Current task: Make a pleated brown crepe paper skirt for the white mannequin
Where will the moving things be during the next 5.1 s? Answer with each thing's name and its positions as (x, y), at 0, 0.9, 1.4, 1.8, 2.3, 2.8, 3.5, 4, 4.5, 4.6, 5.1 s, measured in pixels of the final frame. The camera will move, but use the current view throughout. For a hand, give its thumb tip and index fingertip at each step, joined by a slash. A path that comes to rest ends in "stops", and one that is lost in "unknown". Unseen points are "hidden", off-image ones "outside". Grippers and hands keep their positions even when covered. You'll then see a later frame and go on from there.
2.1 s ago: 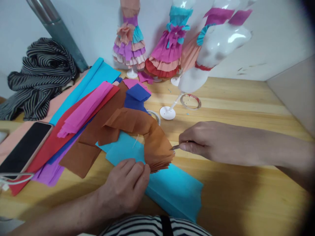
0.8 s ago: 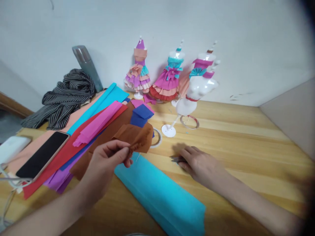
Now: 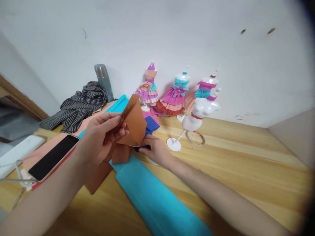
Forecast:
pleated brown crepe paper strip: (133, 123) (130, 126) stops
dark blue crepe paper strip: (149, 130) (144, 143) (147, 145) (149, 148) (149, 148) (159, 148) (170, 147) stops
white tape roll: (162, 148) (156, 152) (159, 153) (160, 154) (160, 153) (184, 163) (218, 171) (236, 180) (237, 181) (235, 180) (228, 177)
left hand: (122, 117)/(121, 120) (128, 114)/(129, 118) (141, 126)/(141, 128) (142, 129)/(143, 130) stops
right hand: (140, 149)/(140, 147) (154, 163)/(154, 166) (158, 171)/(160, 175) (164, 183)/(158, 175) (158, 173)/(160, 166) (175, 172)/(179, 178) (210, 180)/(215, 188) (236, 189)/(247, 198) (240, 195)/(252, 202) unknown

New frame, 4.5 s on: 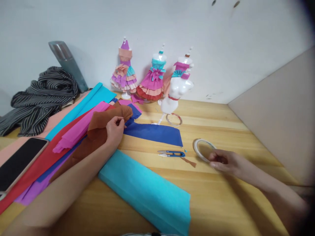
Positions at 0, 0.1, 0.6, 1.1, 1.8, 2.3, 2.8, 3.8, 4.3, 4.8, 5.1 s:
pleated brown crepe paper strip: (107, 118) (107, 118) (107, 118) (107, 117) (107, 116) (107, 117) (113, 105) (145, 83) (156, 81) (157, 85) (152, 91)
dark blue crepe paper strip: (152, 132) (152, 132) (152, 132) (152, 132) (152, 132) (152, 133) (140, 141) (107, 147) stops
white tape roll: (205, 151) (204, 150) (199, 149) (195, 146) stops
left hand: (124, 120)/(125, 120) (124, 120)/(125, 120) (124, 119)/(125, 120) (124, 119)/(125, 120) (124, 119)/(125, 119) (124, 120)/(125, 120) (110, 103)/(110, 105) (146, 92)/(148, 94) (155, 96)/(158, 98) (157, 99)/(158, 100) (152, 95)/(151, 98)

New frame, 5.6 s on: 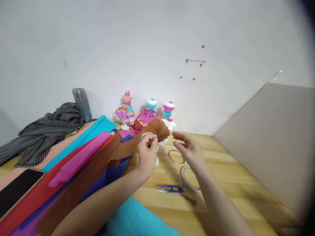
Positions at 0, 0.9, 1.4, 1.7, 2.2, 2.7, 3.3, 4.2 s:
pleated brown crepe paper strip: (153, 128) (153, 130) (153, 130) (153, 130) (154, 129) (155, 129) (156, 129) (161, 131)
left hand: (156, 138)/(157, 138) (156, 136)/(158, 135) (158, 137)/(160, 136) (157, 136)/(160, 136) (157, 136)/(159, 135) (158, 136)/(161, 134) (160, 137)/(161, 134) (158, 140)/(164, 137)
right hand: (173, 140)/(173, 134) (165, 145)/(165, 136) (165, 145)/(165, 136) (164, 145)/(165, 136) (164, 144)/(165, 136) (164, 144)/(165, 136) (163, 142)/(164, 137) (166, 138)/(164, 136)

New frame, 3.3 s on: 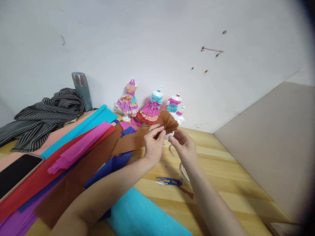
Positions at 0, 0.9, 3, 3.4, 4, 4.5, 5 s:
pleated brown crepe paper strip: (161, 122) (167, 125) (137, 122) (138, 126) (144, 146) (144, 180) (144, 192)
left hand: (164, 131)/(166, 127) (162, 134)/(169, 131) (127, 121)/(133, 112) (131, 126)/(136, 118) (134, 148)/(133, 148) (123, 212)/(130, 214) outside
right hand: (168, 136)/(169, 131) (171, 132)/(169, 129) (201, 131)/(202, 125) outside/(235, 212) (171, 156)/(167, 150) (155, 172)/(149, 161) (148, 167)/(144, 151)

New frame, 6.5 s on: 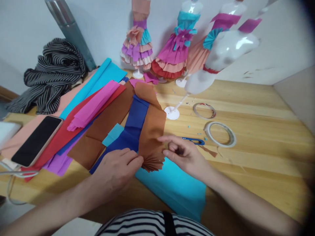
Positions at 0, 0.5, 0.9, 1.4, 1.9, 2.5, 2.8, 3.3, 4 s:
pleated brown crepe paper strip: (153, 136) (154, 133) (154, 132) (157, 133) (158, 132) (159, 132) (162, 132) stops
left hand: (135, 161)/(142, 160) (138, 160)/(144, 162) (135, 159)/(141, 160) (137, 161)/(142, 160) (138, 159)/(143, 160) (136, 159)/(145, 156) (133, 159)/(144, 155) (138, 159)/(144, 157) (134, 156)/(145, 150)
right hand: (164, 150)/(158, 144) (162, 154)/(160, 158) (162, 156)/(166, 160) (166, 157)/(170, 163) (170, 156)/(174, 160) (169, 156)/(170, 159) (171, 155)/(167, 154) (170, 155)/(166, 153) (168, 155)/(164, 153)

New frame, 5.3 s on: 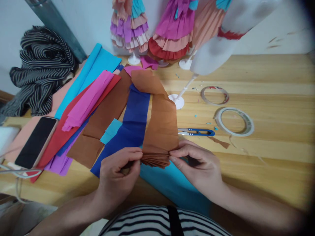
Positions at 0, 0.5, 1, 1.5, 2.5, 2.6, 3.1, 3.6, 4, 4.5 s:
left hand: (136, 157)/(143, 157) (136, 156)/(146, 151) (135, 156)/(146, 151) (136, 155)/(144, 152) (137, 158)/(144, 160) (137, 158)/(144, 160) (136, 160)/(146, 158) (135, 158)/(140, 160) (137, 158)/(151, 157) (135, 155)/(147, 154)
right hand: (171, 154)/(171, 158) (171, 154)/(171, 155) (170, 154)/(167, 151) (170, 153)/(169, 154) (173, 155)/(174, 160) (171, 155)/(174, 160) (173, 155)/(176, 161) (171, 157)/(170, 159) (169, 158)/(163, 157) (158, 172)/(152, 154)

